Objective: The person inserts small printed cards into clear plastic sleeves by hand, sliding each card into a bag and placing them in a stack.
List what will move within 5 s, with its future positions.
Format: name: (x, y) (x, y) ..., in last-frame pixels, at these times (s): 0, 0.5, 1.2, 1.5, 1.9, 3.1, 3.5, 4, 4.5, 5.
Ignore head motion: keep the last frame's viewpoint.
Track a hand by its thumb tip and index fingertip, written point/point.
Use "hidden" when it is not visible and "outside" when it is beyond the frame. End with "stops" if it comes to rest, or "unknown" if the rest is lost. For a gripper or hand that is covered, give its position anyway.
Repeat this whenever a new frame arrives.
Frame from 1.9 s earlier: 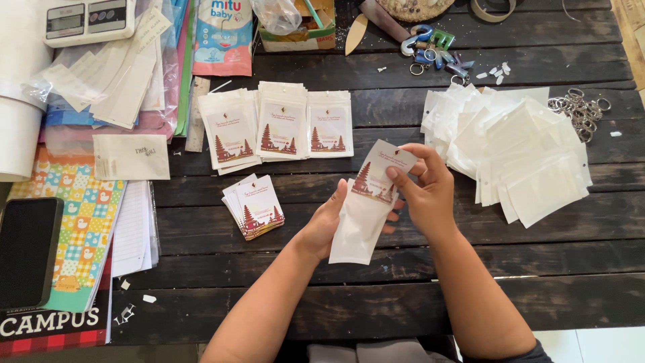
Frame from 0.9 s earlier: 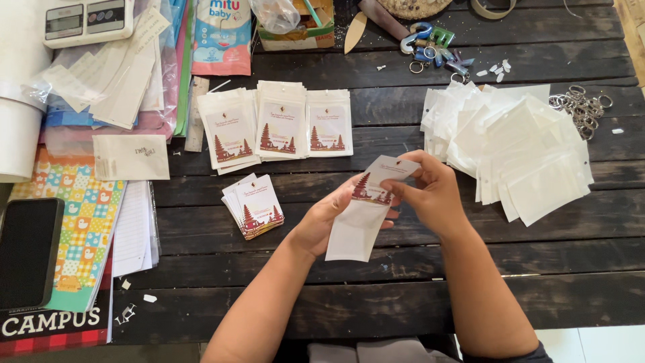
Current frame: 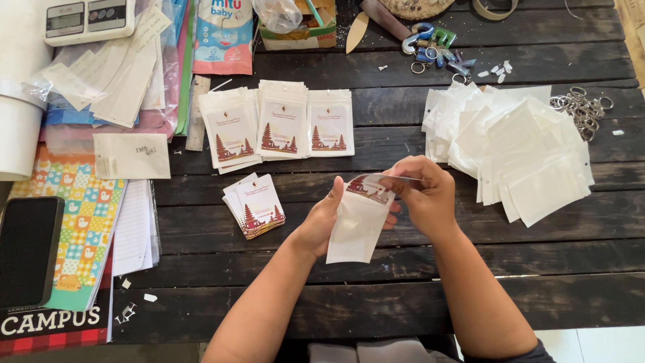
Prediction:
printed card with temple design: (380, 187) (388, 189) (374, 182) (378, 186) (375, 192) (364, 213) (362, 218) (358, 239) (352, 221) (364, 214)
clear plastic sleeve with white backing: (359, 224) (360, 225) (359, 225) (360, 227) (359, 229) (360, 226) (360, 226) (359, 228) (351, 211) (364, 204)
left hand: (340, 175)/(390, 186) (346, 181)/(387, 180) (342, 177)/(384, 182) (347, 178)/(390, 186) (348, 181)/(386, 183) (343, 181)/(381, 177) (344, 174)/(384, 168) (346, 177)/(375, 167) (349, 179)/(352, 166) (361, 183)/(356, 188)
right hand: (380, 179)/(391, 175) (385, 192)/(391, 182) (383, 177)/(389, 175) (385, 178)/(390, 177) (380, 184)/(384, 183) (374, 187)/(374, 186) (375, 190)/(370, 195) (362, 204)/(366, 212) (367, 187)/(371, 175) (353, 183)/(363, 175)

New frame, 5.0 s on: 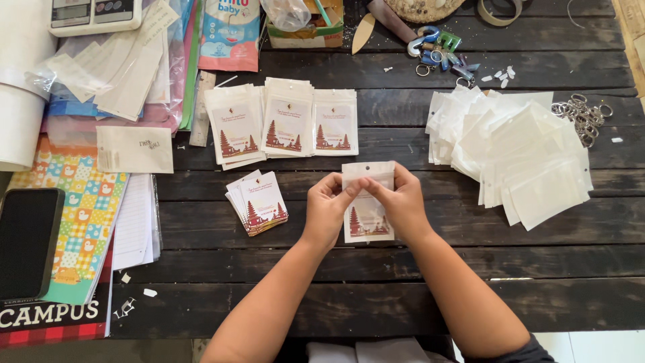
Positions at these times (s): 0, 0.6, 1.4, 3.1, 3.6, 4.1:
printed card with temple design: (369, 212) (366, 213) (353, 199) (333, 127) stops
clear plastic sleeve with white backing: (369, 202) (364, 205) (351, 191) (333, 120) stops
clear plastic sleeve with white backing: (547, 195) (547, 195) (547, 195) (547, 195) (547, 195) (526, 197)
left hand: (366, 181)/(360, 187) (365, 181)/(360, 182) (334, 165)/(344, 166) unknown
right hand: (357, 181)/(367, 174) (376, 168)/(371, 185) (367, 187)/(372, 162) (349, 126)/(350, 113) (398, 183)/(396, 176) (556, 208)/(567, 200)

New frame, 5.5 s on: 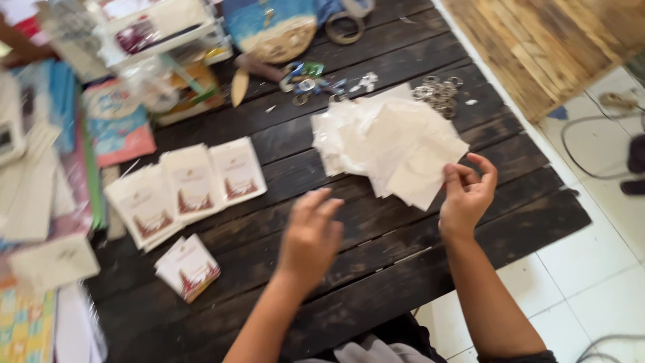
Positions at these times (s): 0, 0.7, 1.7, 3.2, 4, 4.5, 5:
clear plastic sleeve with white backing: (428, 171) (290, 247) (284, 248) stops
printed card with temple design: (192, 266) (192, 266) (192, 266) (183, 268) (194, 260) (283, 211) (290, 199)
left hand: (333, 223)/(338, 202) (271, 263)/(265, 254) (165, 279)/(162, 267) (148, 272)/(145, 264) (170, 256)/(168, 251) (247, 212)/(253, 206) (280, 235)/(268, 221)
right hand: (447, 166)/(467, 160) (292, 236)/(288, 228) (271, 239)/(261, 238) (199, 257)/(196, 248) (210, 251)/(210, 240) (279, 194)/(279, 187) (291, 181)/(291, 176)

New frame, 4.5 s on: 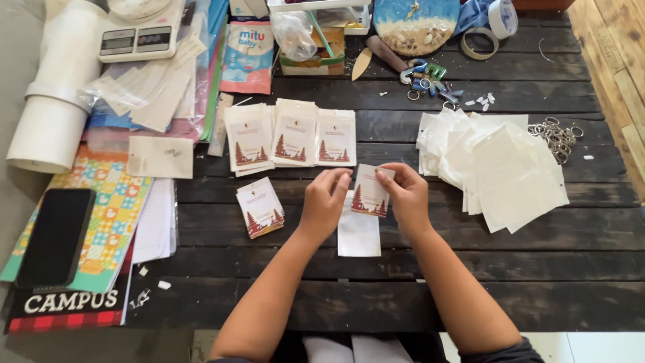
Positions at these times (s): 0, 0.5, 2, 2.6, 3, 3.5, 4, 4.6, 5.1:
printed card with temple design: (372, 191) (381, 183) (381, 213) (374, 209) (377, 213) (382, 219) (386, 224) (398, 228) (402, 223)
left hand: (345, 178)/(350, 174) (354, 213)/(350, 195) (331, 177)/(363, 183) (342, 182)/(365, 180) (341, 183)/(363, 180) (343, 183)/(364, 177) (352, 186)/(372, 185) (364, 199)/(375, 192) (372, 229)/(381, 191)
right hand: (377, 174)/(378, 168) (390, 166)/(392, 162) (364, 192)/(366, 190) (370, 189)/(367, 196) (367, 195)/(365, 199) (366, 198)/(364, 198) (364, 206)/(369, 204) (373, 212)/(379, 211) (380, 206)/(385, 205)

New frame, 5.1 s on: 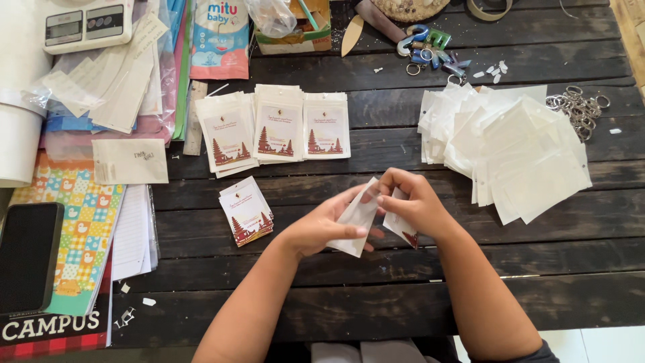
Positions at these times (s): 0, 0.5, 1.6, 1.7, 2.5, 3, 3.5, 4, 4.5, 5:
printed card with temple design: (402, 221) (409, 221) (407, 196) (409, 197) (395, 150) (384, 161) (384, 166) (385, 167) (379, 175) (376, 181)
left hand: (368, 232)/(377, 186) (362, 213)/(381, 196) (344, 181)/(379, 192) (343, 182)/(378, 192) (343, 187)/(381, 184) (344, 187)/(380, 193) (342, 187)/(380, 193) (344, 186)/(382, 194) (344, 187)/(384, 198) (343, 186)/(384, 199)
right hand: (375, 204)/(381, 203) (380, 209)/(386, 207) (416, 157)/(396, 163) (420, 168)/(397, 164) (407, 153)/(423, 136) (399, 160)/(409, 140) (396, 162)/(406, 141) (397, 162)/(407, 142) (388, 168)/(398, 148) (382, 171)/(392, 154)

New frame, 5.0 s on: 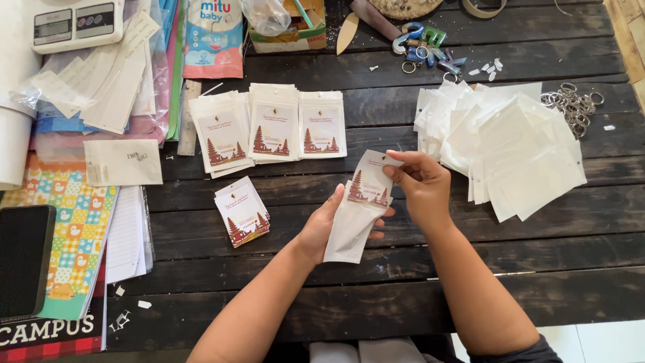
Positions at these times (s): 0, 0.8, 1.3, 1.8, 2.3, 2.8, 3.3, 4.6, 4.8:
clear plastic sleeve with white backing: (353, 223) (352, 220) (354, 227) (350, 230) (358, 228) (366, 230) (362, 227) (360, 222) (360, 220)
printed card with temple design: (375, 179) (371, 172) (369, 186) (363, 183) (370, 183) (372, 186) (366, 188) (364, 193) (362, 196)
left hand: (342, 185)/(383, 198) (336, 177)/(379, 190) (342, 182)/(381, 194) (335, 180)/(375, 192) (347, 180)/(383, 189) (351, 179)/(384, 185) (347, 177)/(382, 182) stops
right hand: (380, 169)/(390, 152) (379, 174)/(393, 145) (378, 184)/(385, 156) (367, 183)/(375, 155) (379, 174)/(384, 152) (378, 175)/(383, 156) (376, 177)/(379, 161) (376, 178)/(373, 166) (372, 176)/(370, 168)

